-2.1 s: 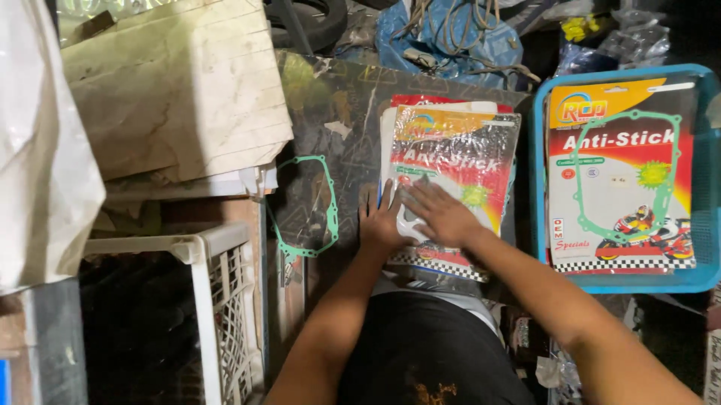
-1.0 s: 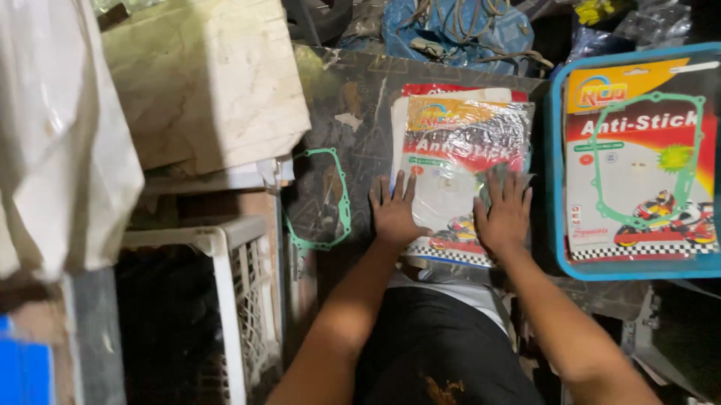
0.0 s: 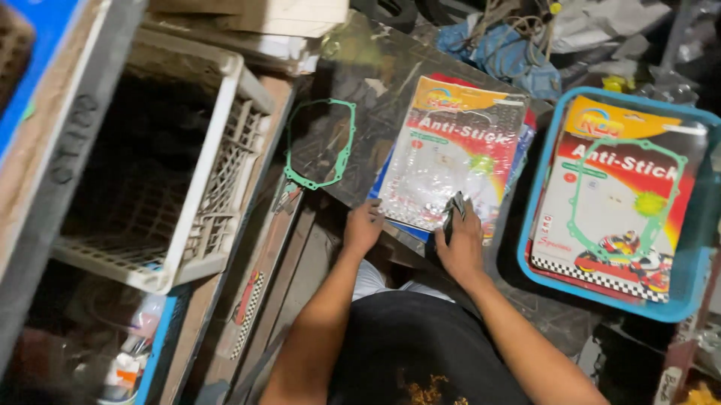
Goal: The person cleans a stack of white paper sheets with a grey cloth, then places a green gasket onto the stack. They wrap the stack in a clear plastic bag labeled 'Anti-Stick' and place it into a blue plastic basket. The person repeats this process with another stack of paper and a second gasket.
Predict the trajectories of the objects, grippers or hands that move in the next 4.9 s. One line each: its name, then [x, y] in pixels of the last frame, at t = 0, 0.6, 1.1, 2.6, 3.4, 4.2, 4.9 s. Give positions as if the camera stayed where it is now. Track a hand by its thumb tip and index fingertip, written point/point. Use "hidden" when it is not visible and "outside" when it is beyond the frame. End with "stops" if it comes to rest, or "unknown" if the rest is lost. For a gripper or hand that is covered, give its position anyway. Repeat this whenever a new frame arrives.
green gasket: [320, 143] [320, 143] [320, 143] [321, 132] [326, 144] [436, 124] [565, 150]
Anti-Stick plastic package: [454, 158] [455, 131] [455, 131] [455, 131] [455, 131] [455, 131] [460, 140]
grey cloth: [454, 214] [353, 214] [338, 210] [349, 236] [360, 219] [429, 214] hidden
left hand: [380, 218]/[382, 204] [357, 183]/[356, 182] [326, 177]/[333, 179] [343, 203]/[347, 205] [337, 188]/[337, 196] [426, 179]/[422, 189] [484, 219]/[479, 220]
right hand: [435, 229]/[450, 207] [359, 173]/[359, 172] [350, 144]/[352, 152] [348, 158]/[360, 167] [362, 175]/[370, 172] [471, 142]/[465, 148] [569, 172]/[561, 175]

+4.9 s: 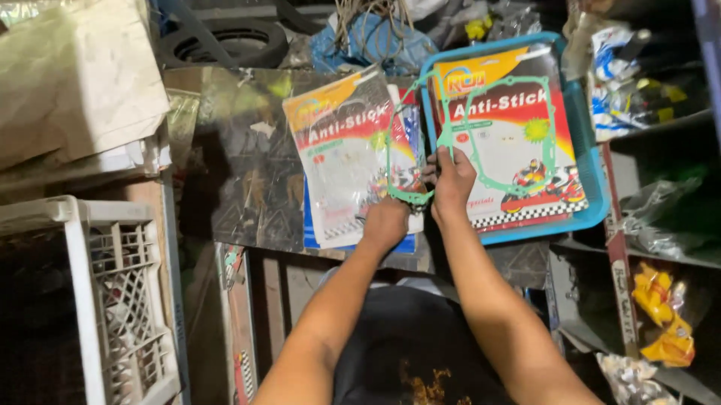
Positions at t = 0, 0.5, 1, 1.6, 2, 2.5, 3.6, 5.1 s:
green gasket: [419, 139] [415, 138] [415, 144] [427, 156] [426, 152] [427, 156] [425, 64] hidden
Anti-Stick plastic package: [349, 155] [343, 155] [334, 146] [338, 136] [335, 138] [335, 139] [325, 172] [347, 229]
left hand: [404, 214]/[401, 217] [360, 229]/[362, 227] [361, 184]/[352, 170] [392, 136]/[372, 112] [379, 136]/[374, 135] [372, 136]/[370, 138] [367, 191]/[362, 189] [297, 202]/[296, 202]
right hand: [443, 147]/[439, 152] [440, 146]/[437, 150] [442, 156]/[439, 160] [450, 180]/[451, 176] [448, 175]/[447, 173] [451, 179]/[451, 176] [443, 100]/[449, 90] [374, 198]/[371, 204]

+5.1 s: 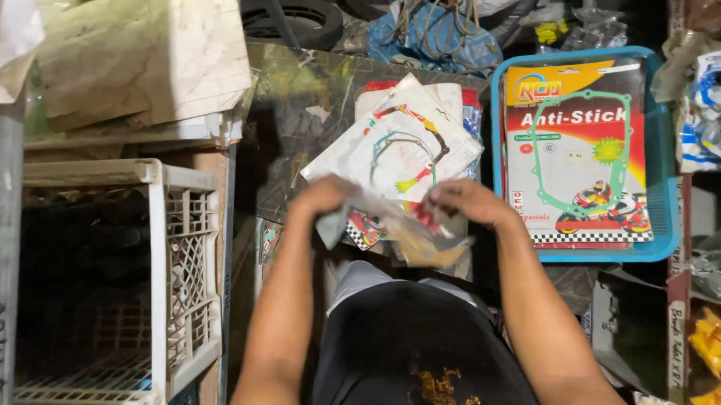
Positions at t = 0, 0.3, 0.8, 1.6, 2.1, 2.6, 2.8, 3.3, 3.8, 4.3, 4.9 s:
green gasket: hidden [425, 131] [414, 155] [399, 156] [391, 159] stops
Anti-Stick plastic package: [400, 223] [407, 241] [405, 247] stops
grey cloth: [331, 227] [344, 249] [352, 256] [352, 253] [326, 251] hidden hidden hidden hidden hidden hidden
left hand: [350, 189]/[347, 189] [384, 209]/[383, 208] [362, 210]/[360, 195] [363, 213]/[360, 202] [376, 219]/[381, 208] [372, 222]/[378, 212] [372, 222]/[377, 213] [368, 216]/[360, 198] [364, 215]/[354, 216] [363, 213]/[354, 212] [363, 212]/[355, 201]
right hand: [433, 195]/[428, 201] [446, 152]/[434, 147] [434, 172]/[423, 179] [410, 193]/[416, 201] [418, 194]/[417, 172] [415, 199]/[422, 175] [417, 201]/[423, 175] [417, 199]/[423, 169] stops

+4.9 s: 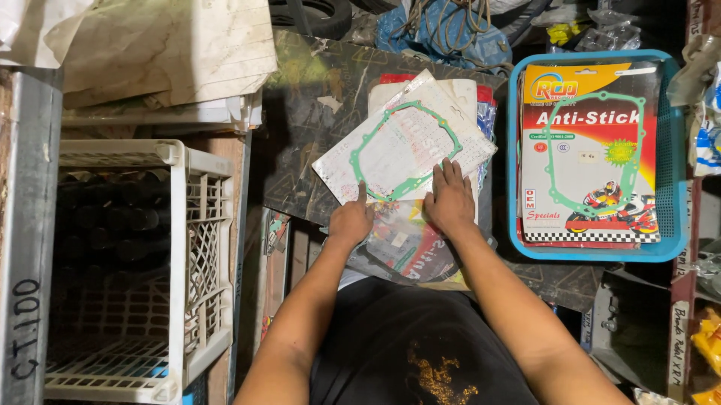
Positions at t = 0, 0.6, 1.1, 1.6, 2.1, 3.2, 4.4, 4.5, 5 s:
green gasket: [404, 151] [405, 151] [404, 153] [404, 153] [404, 153] [402, 150] [402, 140] [413, 126] [487, 133]
Anti-Stick plastic package: [408, 239] [408, 239] [408, 239] [396, 236] [421, 216] [406, 159] [400, 146] [410, 132] [492, 134]
grey cloth: hidden hidden hidden hidden hidden hidden [336, 216] [346, 207] [396, 196]
left hand: [372, 206]/[364, 195] [373, 209]/[363, 194] [349, 210]/[348, 203] [447, 291]/[442, 276] [419, 209]/[416, 200] [358, 209]/[360, 176] [322, 172]/[321, 165] [331, 163]/[331, 157] [422, 154]/[418, 158]
right hand: [429, 196]/[438, 168] [429, 197]/[437, 167] [439, 190]/[437, 184] [434, 190]/[431, 185] [437, 174]/[423, 184] [398, 189]/[393, 170] [422, 184]/[424, 184] [431, 177]/[435, 174] [546, 171]/[551, 163]

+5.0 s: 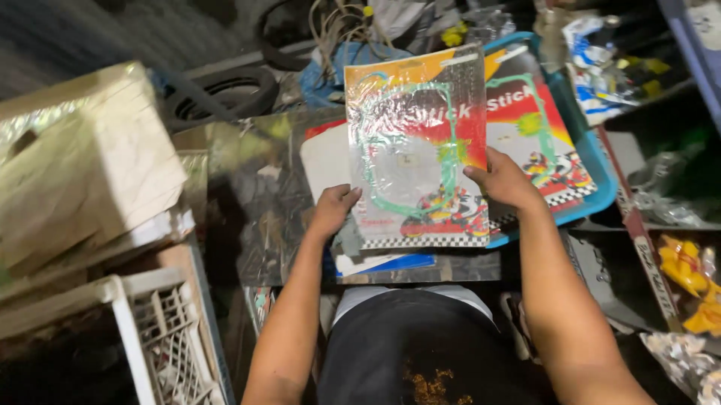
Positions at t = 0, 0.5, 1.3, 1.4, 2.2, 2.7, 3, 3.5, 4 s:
green gasket: [410, 151] [480, 137] [493, 140] stops
Anti-Stick plastic package: [417, 150] [487, 137] [508, 139] stops
grey cloth: [348, 237] [438, 224] [398, 201] [392, 197] [364, 123] [357, 121] [301, 149] [286, 197] [340, 214]
white-backed Anti-Stick gasket package: [330, 169] [330, 169] [330, 169] [330, 169] [333, 183] [328, 180] [327, 173] [326, 173] [346, 184]
left hand: [357, 192]/[356, 196] [453, 179]/[441, 196] [381, 173]/[388, 168] [369, 191]/[368, 182] [363, 243]/[346, 198] [356, 237]/[347, 196] [362, 243]/[350, 198] [363, 243]/[350, 210] [329, 204]/[324, 190]
right hand: [467, 172]/[469, 162] [540, 143]/[561, 113] [401, 201]/[391, 178] [404, 200]/[387, 189] [352, 154]/[360, 130] [342, 145]/[349, 127] [301, 165]/[313, 163] [277, 202]/[289, 206] [334, 242]/[334, 217]

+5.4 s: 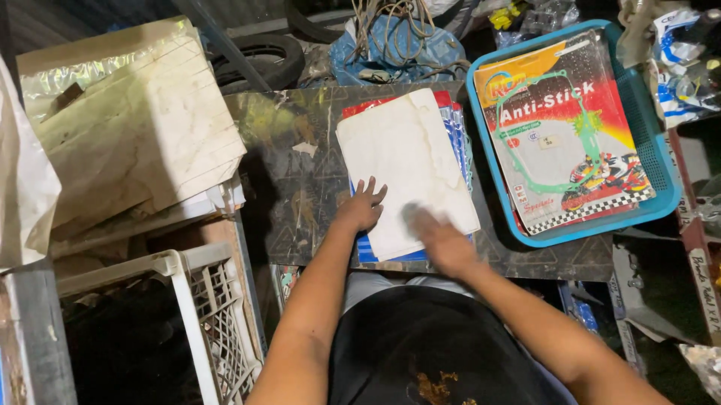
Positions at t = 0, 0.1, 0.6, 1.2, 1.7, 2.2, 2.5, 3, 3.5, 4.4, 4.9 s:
grey cloth: [415, 217] [472, 197] [368, 248] [467, 218] [457, 236] [457, 239] [458, 240] [468, 192] [470, 172] [392, 225] [395, 221]
white-backed Anti-Stick gasket package: [407, 173] [405, 175] [405, 174] [400, 176] [398, 174] [397, 174] [399, 174] [438, 113] [402, 175] [413, 165] [415, 171]
left hand: [381, 206]/[386, 188] [381, 207]/[386, 189] [383, 205]/[384, 191] [363, 195]/[349, 181] [357, 186]/[340, 181] [355, 180]/[343, 176] [356, 173]/[344, 172] [349, 138]/[351, 128] [354, 193]/[350, 177] [392, 237]/[367, 192] [389, 244]/[365, 195]
right hand: [426, 242]/[414, 223] [456, 220]/[455, 198] [372, 268]/[360, 251] [464, 207]/[463, 196] [456, 211]/[461, 200] [456, 210]/[461, 199] [457, 208]/[462, 199] [510, 128]/[476, 126] [465, 171]/[472, 148] [403, 239]/[389, 219] [405, 233]/[394, 217]

